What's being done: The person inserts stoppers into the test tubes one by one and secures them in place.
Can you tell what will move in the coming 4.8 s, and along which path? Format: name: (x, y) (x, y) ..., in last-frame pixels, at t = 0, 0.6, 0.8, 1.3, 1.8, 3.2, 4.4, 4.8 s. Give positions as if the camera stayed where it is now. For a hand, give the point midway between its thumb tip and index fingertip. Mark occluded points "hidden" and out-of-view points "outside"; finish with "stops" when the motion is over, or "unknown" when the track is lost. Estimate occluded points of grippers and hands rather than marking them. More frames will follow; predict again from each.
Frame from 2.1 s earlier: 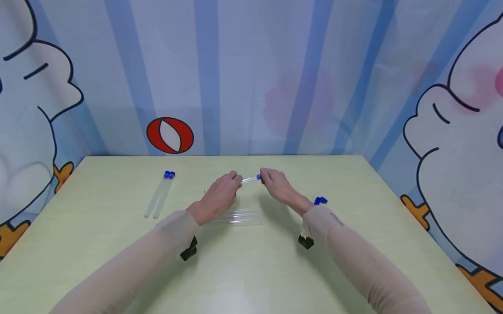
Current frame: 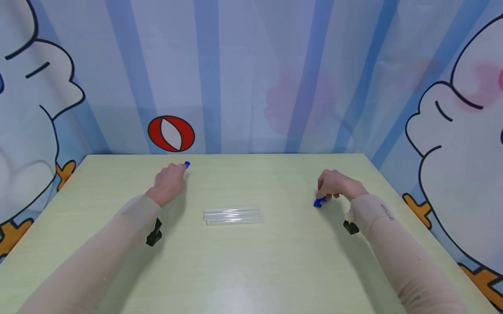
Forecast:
blue stopper: (187, 164) (180, 169) (179, 170) (178, 173) hidden (177, 174) stops
clear test tube: (232, 210) (232, 210) (232, 210) (232, 210) (232, 210) (232, 210) (234, 202) (231, 184)
left hand: (188, 175) (183, 179) (183, 179) (181, 181) (183, 181) (232, 203) (239, 197) (236, 185)

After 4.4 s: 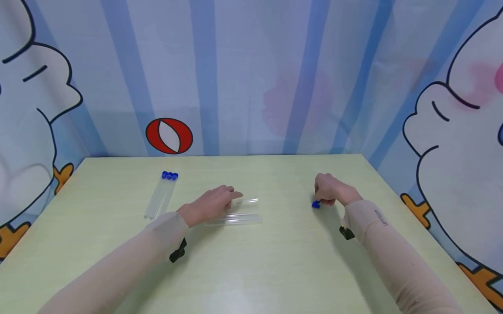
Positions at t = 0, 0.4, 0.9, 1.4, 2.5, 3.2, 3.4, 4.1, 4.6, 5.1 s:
clear test tube: (233, 203) (229, 185) (226, 182) (226, 182) (231, 183) stops
blue stopper: hidden hidden hidden (299, 185) (261, 176) (256, 177) stops
left hand: (237, 199) (234, 186) (232, 183) (231, 182) (234, 184) (236, 185) (237, 185) (239, 184) stops
right hand: (313, 196) (312, 196) (311, 195) (295, 180) (261, 175) (256, 176) stops

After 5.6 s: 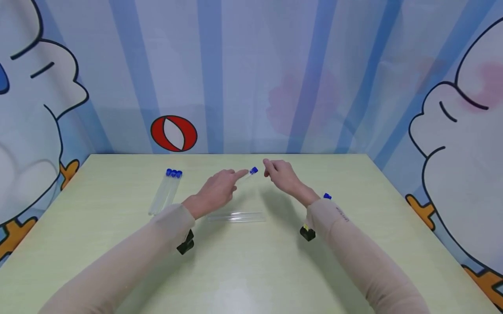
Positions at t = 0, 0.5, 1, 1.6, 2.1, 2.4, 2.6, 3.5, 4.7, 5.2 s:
clear test tube: (235, 182) (215, 176) hidden hidden hidden hidden hidden (175, 194) stops
blue stopper: (254, 170) (229, 163) (201, 162) (186, 169) (186, 174) stops
clear test tube: (235, 215) (235, 215) (235, 215) (235, 215) (235, 215) (235, 215) (235, 215) (235, 215) (232, 199) (231, 181)
blue stopper: (327, 196) (327, 196) (327, 196) (327, 196) hidden hidden hidden hidden (313, 171) (281, 165)
left hand: (242, 179) (222, 173) (199, 172) (188, 178) (187, 182) (188, 182) (190, 182) (234, 205) (240, 195) (235, 182)
right hand: (263, 168) (285, 168) (306, 180) (322, 193) (321, 191) (322, 190) (321, 189) (320, 187) (305, 171) (280, 165)

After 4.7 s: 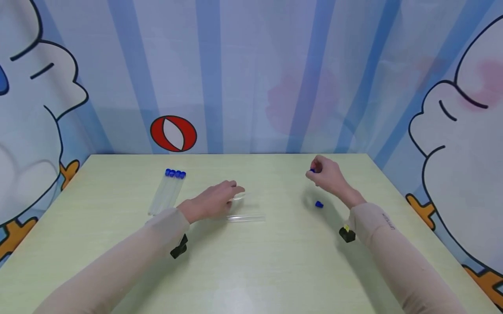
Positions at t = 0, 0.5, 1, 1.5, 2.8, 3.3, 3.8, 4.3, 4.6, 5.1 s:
clear test tube: (232, 199) (231, 181) (233, 182) (236, 181) (236, 178) (236, 181) (235, 182) (238, 185) (239, 188) (226, 182)
blue stopper: (313, 170) (280, 165) (267, 168) (262, 173) (260, 172) (260, 175) (258, 176) (256, 173) (255, 172) (242, 167)
left hand: (239, 194) (234, 182) (236, 182) (239, 183) (241, 181) (244, 182) (244, 182) (243, 184) (245, 181) (234, 178)
right hand: (305, 171) (279, 165) (267, 169) (262, 173) (260, 173) (262, 173) (260, 174) (257, 171) (257, 170) (267, 168)

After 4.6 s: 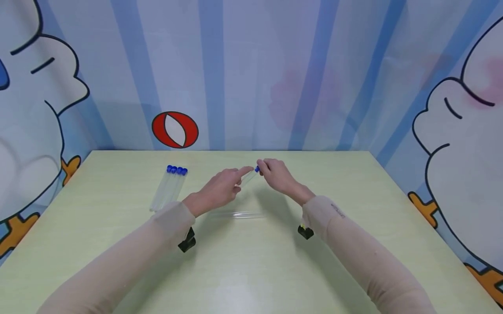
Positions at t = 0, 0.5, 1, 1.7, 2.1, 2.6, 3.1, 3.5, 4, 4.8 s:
clear test tube: (241, 185) (228, 180) (204, 175) hidden hidden hidden hidden (178, 193) stops
blue stopper: (257, 169) (244, 164) (216, 160) (193, 168) hidden hidden hidden (186, 174) stops
clear test tube: (237, 215) (237, 215) (237, 215) (237, 215) (237, 215) (237, 215) (237, 215) (237, 215) (238, 214) (237, 182)
blue stopper: (321, 202) (321, 202) (321, 202) (321, 202) (320, 201) (323, 203) (321, 203) hidden hidden (293, 180)
left hand: (247, 179) (235, 175) (212, 170) (194, 177) (194, 177) (194, 181) (206, 184) (241, 198) (246, 210) (245, 184)
right hand: (259, 167) (269, 165) (288, 167) (311, 193) (315, 196) (314, 195) (314, 195) (314, 194) (313, 194) (290, 177)

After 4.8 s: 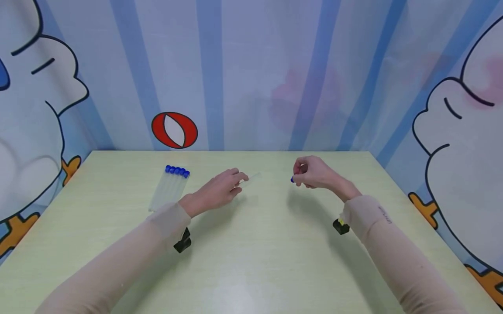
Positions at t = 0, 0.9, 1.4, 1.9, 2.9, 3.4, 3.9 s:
blue stopper: (293, 180) (266, 176) (264, 177) (263, 177) (262, 176) (251, 165) (201, 164)
left hand: (245, 184) (247, 185) (248, 185) (249, 182) (247, 183) (239, 181) (203, 171)
right hand: (290, 177) (267, 175) (264, 176) (265, 176) (261, 175) (267, 166) (275, 168)

